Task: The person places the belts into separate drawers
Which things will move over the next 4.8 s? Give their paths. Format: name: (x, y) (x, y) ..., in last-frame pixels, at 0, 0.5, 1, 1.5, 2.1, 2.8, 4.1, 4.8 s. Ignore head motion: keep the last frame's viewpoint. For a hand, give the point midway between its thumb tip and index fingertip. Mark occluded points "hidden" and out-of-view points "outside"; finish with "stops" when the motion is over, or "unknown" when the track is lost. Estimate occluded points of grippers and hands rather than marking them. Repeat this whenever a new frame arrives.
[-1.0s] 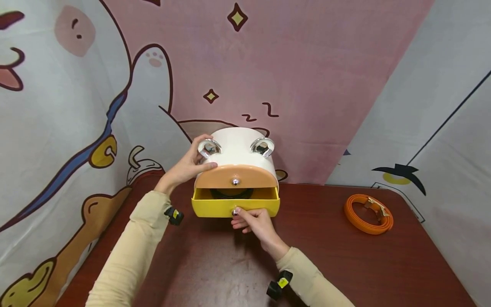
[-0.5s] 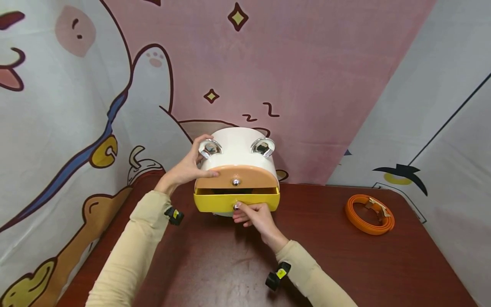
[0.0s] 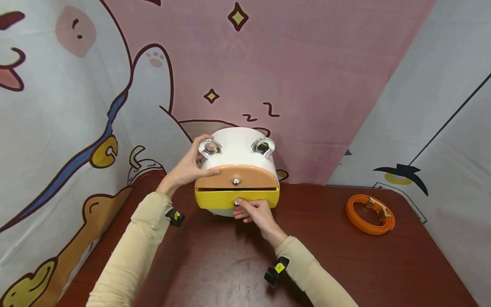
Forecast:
pale green drawer: (226, 212) (226, 212) (226, 212) (226, 212) (226, 212) (236, 208) stops
right hand: (241, 204) (241, 200) (241, 202) (242, 212) (244, 219) stops

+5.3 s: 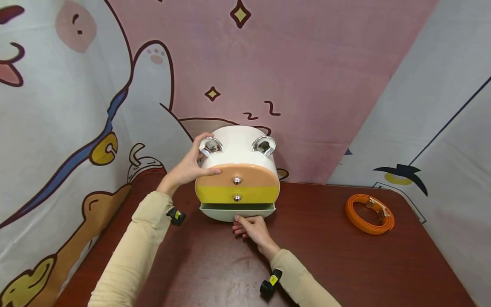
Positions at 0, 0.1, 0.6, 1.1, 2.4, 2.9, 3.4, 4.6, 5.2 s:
pale green drawer: (237, 212) (237, 212) (237, 214) (237, 215) (237, 221) (238, 223) (238, 224) (238, 229) (238, 232)
right hand: (240, 222) (240, 222) (240, 224) (240, 226) (240, 235) (241, 239) (241, 241) (241, 252) (242, 258)

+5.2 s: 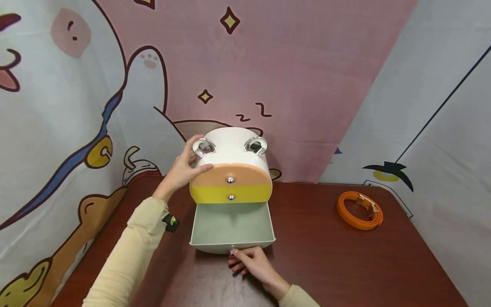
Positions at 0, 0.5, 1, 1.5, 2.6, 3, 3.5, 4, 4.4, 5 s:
right hand: (236, 255) (236, 259) (240, 266) (254, 265) (298, 239) (317, 229) (342, 222) (362, 219) (376, 215) (386, 212)

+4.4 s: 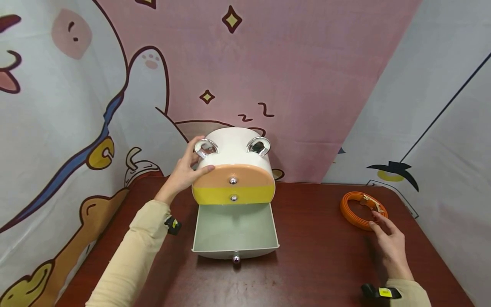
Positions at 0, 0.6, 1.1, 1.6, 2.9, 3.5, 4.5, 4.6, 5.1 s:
coiled orange belt: (364, 211) (364, 211) (364, 210) (362, 210) (338, 220) (324, 220) (311, 223) (309, 224) (304, 221)
right hand: (381, 216) (391, 212) (391, 209) (388, 208) (358, 211) (342, 211) (327, 212) (326, 211) (322, 209)

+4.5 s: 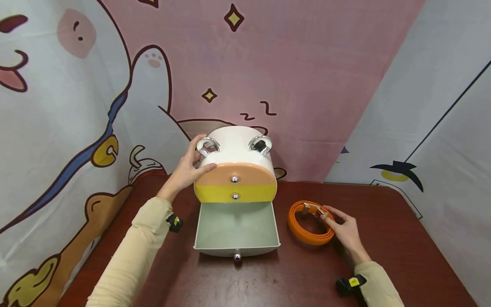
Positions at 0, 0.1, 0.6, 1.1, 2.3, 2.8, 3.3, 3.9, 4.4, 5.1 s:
coiled orange belt: (312, 223) (311, 223) (305, 220) (292, 224) (254, 231) (247, 226) (239, 225) stops
right hand: (329, 211) (328, 211) (324, 208) (310, 209) (271, 215) (264, 211) (254, 209) (256, 214) (250, 239) (250, 249)

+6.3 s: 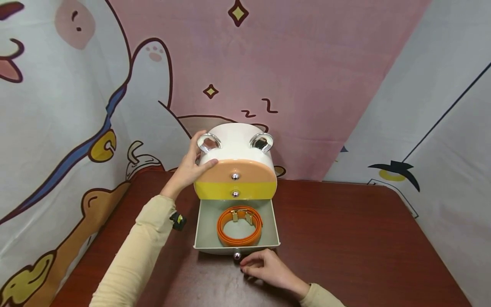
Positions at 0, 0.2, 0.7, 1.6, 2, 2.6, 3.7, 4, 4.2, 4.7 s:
pale green drawer: (236, 231) (236, 231) (236, 231) (235, 228) (235, 227) (236, 224) (236, 219) (236, 216) (236, 214) (235, 209)
coiled orange belt: (239, 226) (239, 226) (239, 226) (238, 222) (238, 219) (238, 214) (238, 208) (238, 206) (238, 205) (237, 202)
right hand: (246, 270) (247, 269) (242, 264) (239, 257) (240, 254) (240, 247) (239, 234) (239, 230) (239, 226) (239, 218)

